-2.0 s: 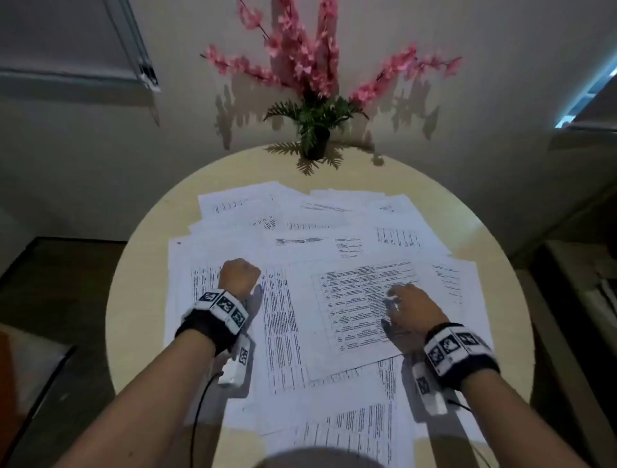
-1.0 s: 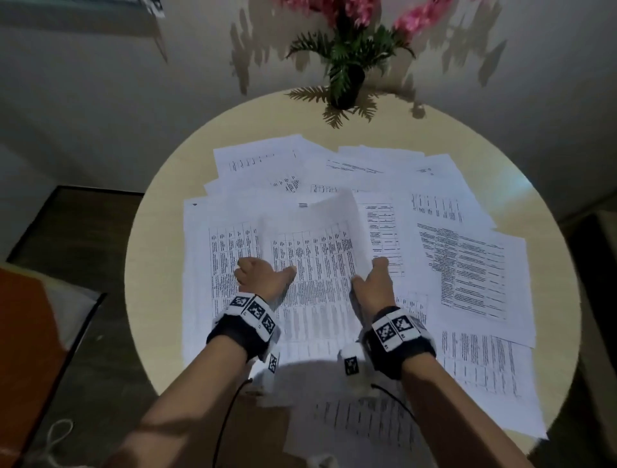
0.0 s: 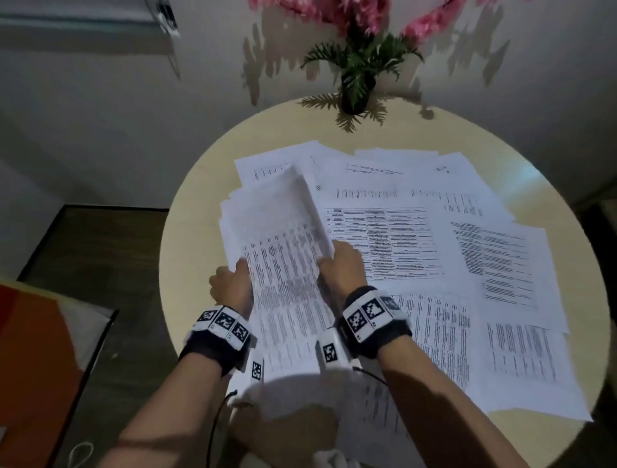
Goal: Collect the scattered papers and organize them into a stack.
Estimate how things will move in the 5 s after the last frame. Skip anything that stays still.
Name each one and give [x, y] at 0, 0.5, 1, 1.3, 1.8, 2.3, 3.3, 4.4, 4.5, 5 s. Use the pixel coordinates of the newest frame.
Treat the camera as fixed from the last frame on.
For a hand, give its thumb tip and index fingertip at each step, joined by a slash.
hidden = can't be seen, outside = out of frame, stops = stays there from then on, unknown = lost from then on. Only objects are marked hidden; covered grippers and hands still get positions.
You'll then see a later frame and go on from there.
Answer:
stack of printed white papers: [284, 280] [413, 286] [377, 277] [394, 258] [389, 327] [359, 275] [385, 342] [400, 253] [398, 246] [324, 349]
left hand: [241, 260]/[226, 270] [329, 265]/[293, 253] [298, 255]/[311, 253] [310, 277]/[312, 268] [372, 307]/[341, 300] [320, 265]/[314, 264] [360, 313]/[343, 313] [329, 237]/[330, 224] [324, 247]/[332, 236] [254, 321]/[268, 322]
right hand: [325, 258]/[322, 254] [457, 272]/[456, 276] [409, 243]/[408, 235] [449, 224]/[450, 225] [425, 316]/[435, 301] [437, 283]/[472, 290] [425, 323]/[435, 315] [466, 262]/[473, 251] [460, 272]/[462, 257] [388, 326]/[387, 327]

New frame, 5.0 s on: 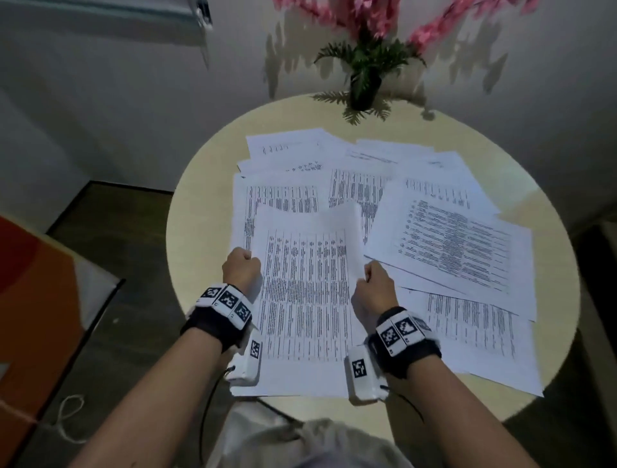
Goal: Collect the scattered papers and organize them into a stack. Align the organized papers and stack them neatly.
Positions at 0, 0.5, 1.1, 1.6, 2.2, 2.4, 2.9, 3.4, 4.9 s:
stack of printed white papers: [307, 294] [304, 304] [307, 225] [325, 189] [389, 108] [379, 185] [391, 209] [434, 157] [427, 255]
left hand: [247, 264]/[259, 265] [252, 224]/[232, 229] [273, 172]/[274, 201] [286, 163]/[282, 172] [324, 92]/[330, 96] [331, 167]/[336, 177] [371, 192]/[343, 193] [395, 152]/[386, 138] unknown
right hand: [368, 283]/[366, 279] [398, 265]/[403, 236] [338, 288]/[309, 267] [342, 259]/[364, 214] [447, 202]/[436, 213] [471, 238]/[493, 244] [418, 229]/[430, 238] [444, 260]/[486, 267] [471, 265]/[468, 255]

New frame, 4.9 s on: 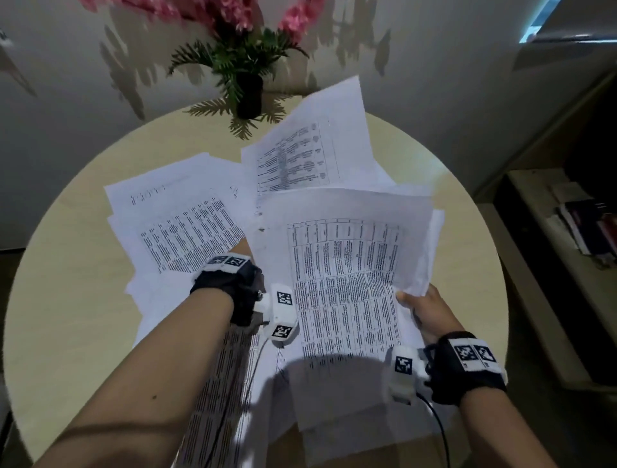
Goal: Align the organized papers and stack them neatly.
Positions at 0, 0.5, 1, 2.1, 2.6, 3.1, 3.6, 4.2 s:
stack of printed white papers: [347, 290] [353, 291] [327, 286] [339, 228] [239, 230] [205, 390] [193, 368] [115, 278]
right hand: [392, 292]/[388, 278] [407, 298]/[402, 283] [395, 253]/[407, 264] [397, 209]/[435, 188] [331, 244]/[333, 240] [261, 373]/[273, 371] [243, 346]/[255, 313] [224, 299]/[219, 276]

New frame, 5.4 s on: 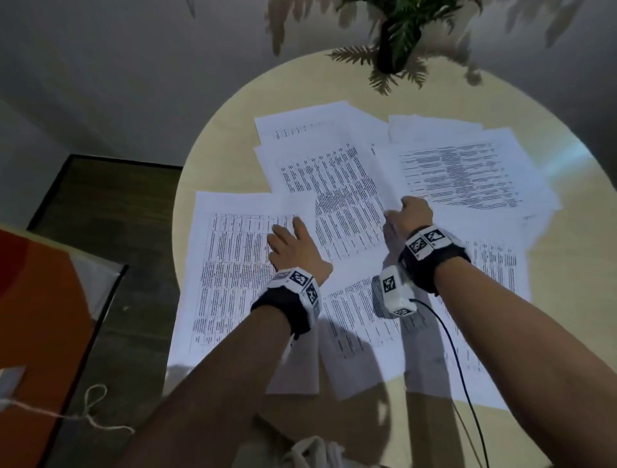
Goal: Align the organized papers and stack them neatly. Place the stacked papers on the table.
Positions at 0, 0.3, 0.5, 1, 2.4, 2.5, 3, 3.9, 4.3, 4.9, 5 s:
stack of printed white papers: [246, 285] [364, 252] [336, 266] [459, 261] [452, 188] [450, 197] [446, 234] [434, 235] [567, 107] [495, 189] [488, 190]
left hand: [323, 265]/[293, 219] [268, 230]/[254, 211] [256, 237]/[249, 221] [336, 243]/[317, 221] [380, 216]/[378, 225] [369, 223]/[367, 224] [357, 149]/[334, 163] [415, 205]/[373, 216] [459, 121]/[453, 104] [454, 173]/[439, 150] [428, 176]/[407, 156]
right hand: [384, 213]/[401, 214] [425, 262]/[428, 264] [388, 276]/[400, 262] [492, 291]/[502, 298] [493, 206]/[492, 206] [500, 218]/[500, 217] [512, 240]/[534, 241] [494, 251]/[493, 224] outside [560, 226]/[585, 209] [568, 221]/[581, 214]

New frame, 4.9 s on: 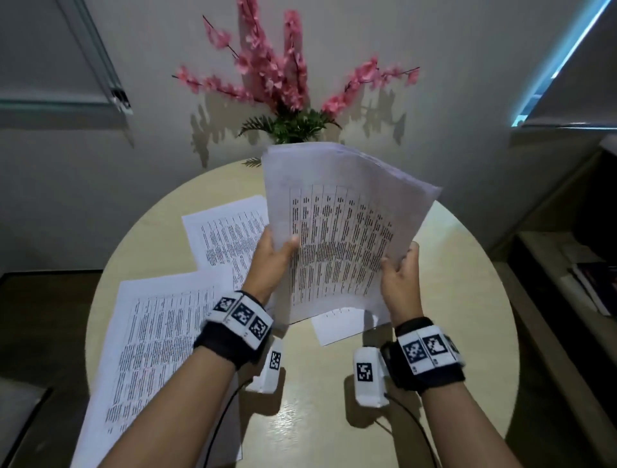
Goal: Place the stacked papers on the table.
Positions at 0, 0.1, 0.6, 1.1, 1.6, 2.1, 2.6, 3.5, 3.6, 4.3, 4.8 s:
stack of printed white papers: [339, 236] [336, 238] [190, 321] [189, 365] [189, 372] [303, 275] [344, 200] [214, 241] [191, 288] [216, 367] [294, 205]
left hand: [299, 228]/[291, 215] [284, 233]/[275, 223] [116, 300]/[125, 291] [138, 347]/[107, 352] [204, 254]/[176, 257] [279, 257]/[249, 250] [300, 202]/[301, 192] [147, 182]/[146, 174] [127, 230]/[129, 224] [166, 352]/[157, 351] [224, 210]/[213, 187]
right hand: [384, 255]/[391, 240] [386, 250]/[390, 244] [248, 323]/[253, 325] [236, 350]/[240, 357] [359, 280]/[393, 273] [340, 268]/[355, 277] [387, 233]/[395, 224] [278, 267]/[274, 275] [250, 294]/[250, 305] [252, 356]/[260, 340] [368, 228]/[379, 205]

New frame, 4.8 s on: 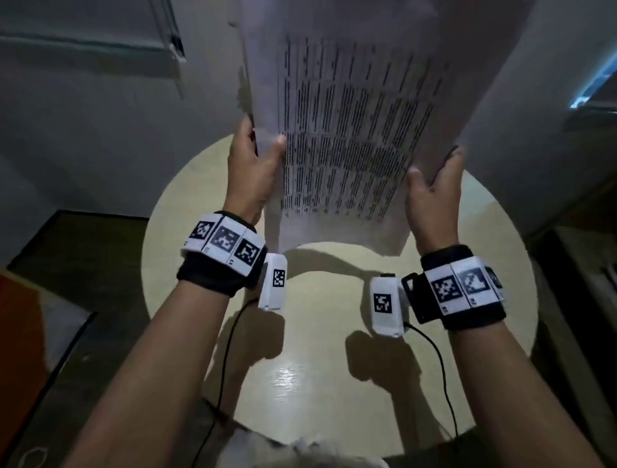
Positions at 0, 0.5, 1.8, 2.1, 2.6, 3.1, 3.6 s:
stack of printed white papers: [352, 135] [354, 202] [343, 188] [352, 176] [347, 230] [337, 223] [368, 164]
left hand: [282, 141]/[274, 119] [301, 131]/[295, 102] [281, 225]/[278, 221] [262, 191]/[254, 188] [271, 215]/[265, 203] [274, 198]/[270, 193] [302, 136]/[302, 124]
right hand: [412, 173]/[426, 149] [434, 171]/[436, 118] [378, 129]/[373, 130] [446, 158]/[446, 148] [421, 229]/[442, 208] [349, 203]/[338, 197] [424, 178]/[440, 155]

